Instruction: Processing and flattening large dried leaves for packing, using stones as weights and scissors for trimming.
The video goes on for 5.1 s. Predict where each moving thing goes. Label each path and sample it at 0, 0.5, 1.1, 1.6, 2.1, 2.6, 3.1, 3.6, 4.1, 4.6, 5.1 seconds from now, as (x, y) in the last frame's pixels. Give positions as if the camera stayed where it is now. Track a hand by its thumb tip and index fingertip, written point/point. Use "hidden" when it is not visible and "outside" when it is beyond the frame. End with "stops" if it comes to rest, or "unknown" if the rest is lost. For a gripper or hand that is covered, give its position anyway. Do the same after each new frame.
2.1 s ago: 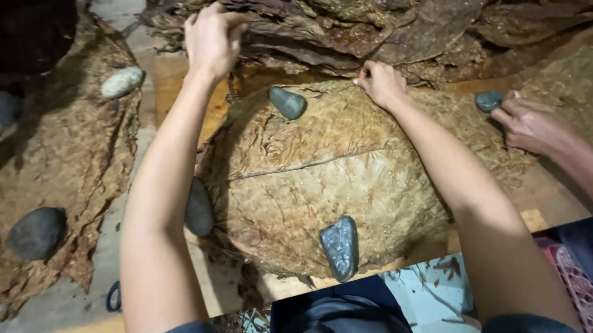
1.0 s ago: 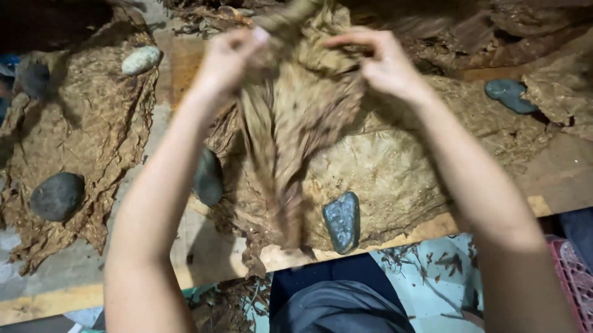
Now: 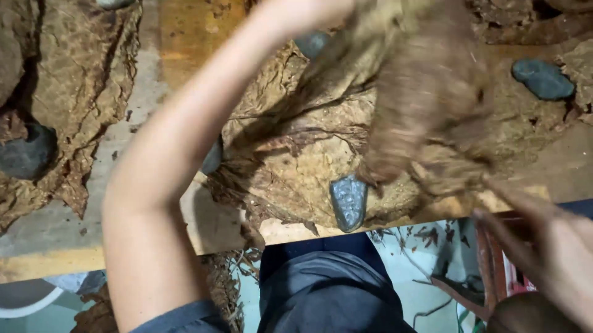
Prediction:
large tan dried leaf: (389, 93) (362, 135) (354, 139) (348, 136) (339, 124) (330, 121) (334, 126) (342, 128) (365, 120) (371, 114) (349, 112)
long oval gray stone: (212, 155) (212, 155) (212, 155) (212, 155) (212, 155) (190, 135) (127, 118) (207, 105) (203, 116) stops
left hand: (355, 20)/outside (255, 167)/(247, 167) (269, 146)/(234, 122) (259, 134)/(260, 123) (241, 162)/(245, 147) (214, 144)/(176, 127) (158, 140)/(141, 114) (227, 107)/(186, 98) (354, 191)/(359, 131) (323, 199)/(359, 185) (327, 204)/(332, 185)
right hand: (482, 212)/(487, 169) (288, 131)/(277, 101) (271, 66)/(278, 76) (271, 59)/(254, 66) (242, 134)/(240, 84) (236, 149)/(219, 77) (222, 147)/(203, 86) (274, 138)/(257, 110) (388, 87)/(376, 69) unknown

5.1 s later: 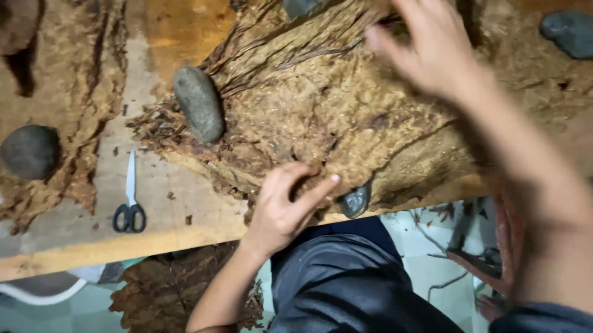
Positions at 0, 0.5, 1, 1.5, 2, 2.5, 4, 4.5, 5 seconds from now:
large tan dried leaf: (347, 93) (372, 90) (369, 105) (353, 125) (362, 122) (397, 101) (369, 95) (349, 95) (353, 101)
triangular blue-gray stone: (355, 200) (355, 200) (378, 208) (402, 217) (341, 182) stops
teardrop-shaped gray-green stone: (301, 6) (301, 6) hidden hidden hidden hidden (295, 9) outside outside
left hand: (328, 194)/(332, 174) (352, 189)/(358, 177) (364, 209)/(367, 197) (353, 223)/(356, 215) (324, 224)/(327, 215) (299, 14)/(287, 25) (329, 67)/(340, 64) outside outside

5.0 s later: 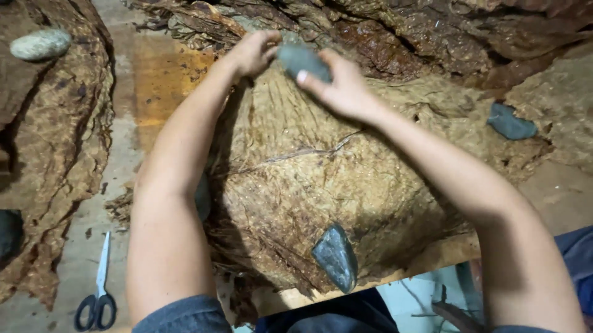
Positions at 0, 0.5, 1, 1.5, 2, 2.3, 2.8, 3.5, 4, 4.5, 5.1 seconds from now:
large tan dried leaf: (338, 166) (341, 169) (342, 161) (358, 153) (377, 160) (394, 162) (393, 150) (391, 151) (380, 160) (391, 167) (388, 170)
teardrop-shaped gray-green stone: (303, 63) (276, 85) (286, 84) stops
flat oblong teal stone: (511, 122) (511, 122) (511, 122) (511, 122) (511, 122) (511, 122) (511, 122) (511, 122) (511, 122) (511, 122) (541, 83)
left hand: (286, 52)/(290, 49) (274, 66)/(265, 71) (224, 97)/(218, 100) (431, 211)/(411, 185) (421, 217)/(418, 224) (472, 165)/(468, 157) (450, 67)/(432, 52) (378, 51)/(372, 47) (410, 51)/(403, 34) (428, 50)/(426, 34) (541, 94)/(520, 88)
right hand: (294, 77)/(308, 58) (277, 103)/(283, 78) (442, 65)/(453, 75) (481, 97)/(489, 94) (491, 116)/(516, 98) (499, 104)/(503, 80) (520, 105)/(529, 87) (489, 165)/(486, 159) (474, 170)/(477, 176) (477, 175)/(481, 184) (489, 152)/(490, 163)

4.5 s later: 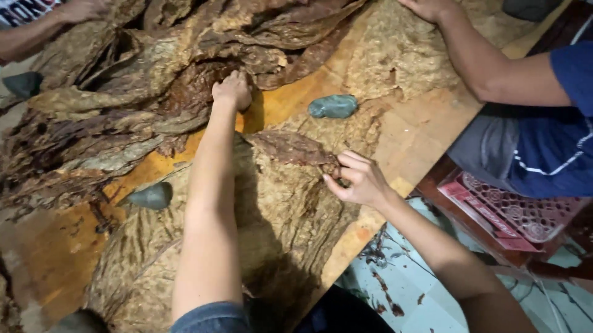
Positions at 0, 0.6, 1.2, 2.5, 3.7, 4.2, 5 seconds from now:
large tan dried leaf: (255, 217) (247, 222) (248, 197) (230, 214) (236, 223) (236, 216) (231, 213)
triangular blue-gray stone: (240, 320) (240, 320) (240, 320) (240, 320) (234, 331) outside outside
flat oblong teal stone: (333, 106) (311, 86) (302, 81) hidden hidden hidden hidden
left hand: (252, 92)/(245, 79) (317, 93)/(311, 91) (309, 92)/(304, 85) (272, 277)/(270, 269) outside/(235, 316) outside outside/(252, 332)
right hand: (328, 177)/(339, 180) (320, 155)/(329, 162) (326, 110)/(341, 76) (287, 221)/(281, 216) (273, 301)/(264, 294) (269, 297)/(267, 282) outside/(264, 325)

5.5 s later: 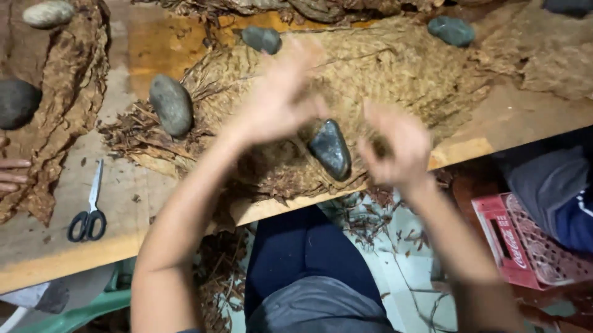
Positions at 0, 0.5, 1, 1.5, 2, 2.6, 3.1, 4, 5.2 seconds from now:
left hand: (328, 111)/(329, 51) (276, 74)/(264, 58) (273, 76)/(259, 56) (268, 72)/(257, 53) (267, 70)/(255, 55) (269, 70)/(256, 56) (269, 70)/(255, 58) (267, 70)/(255, 57) (273, 170)/(270, 129)
right hand: (355, 137)/(359, 107) (304, 71)/(305, 55) (302, 71)/(304, 54) (301, 70)/(305, 51) (303, 69)/(308, 51) (307, 69)/(310, 51) (306, 70)/(309, 51) (306, 70)/(309, 51) (342, 127)/(341, 96)

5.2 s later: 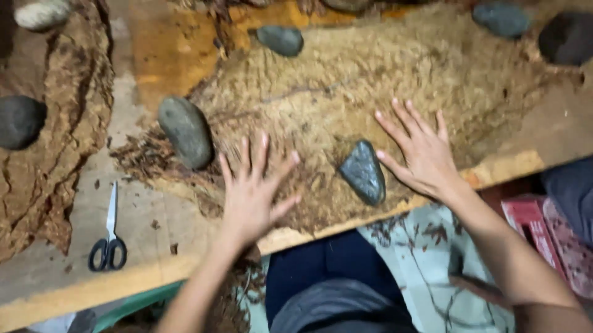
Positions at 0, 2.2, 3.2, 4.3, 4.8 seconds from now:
folded dark brown dried leaf: hidden (385, 78) (362, 138) (460, 28) (404, 94)
left hand: (302, 199)/(298, 155) (292, 204)/(292, 174) (243, 127)/(216, 97) outside (287, 111)/(295, 127)
right hand: (378, 151)/(377, 114) (524, 15)/outside (342, 184)/(347, 158) outside (505, 56)/(496, 48)

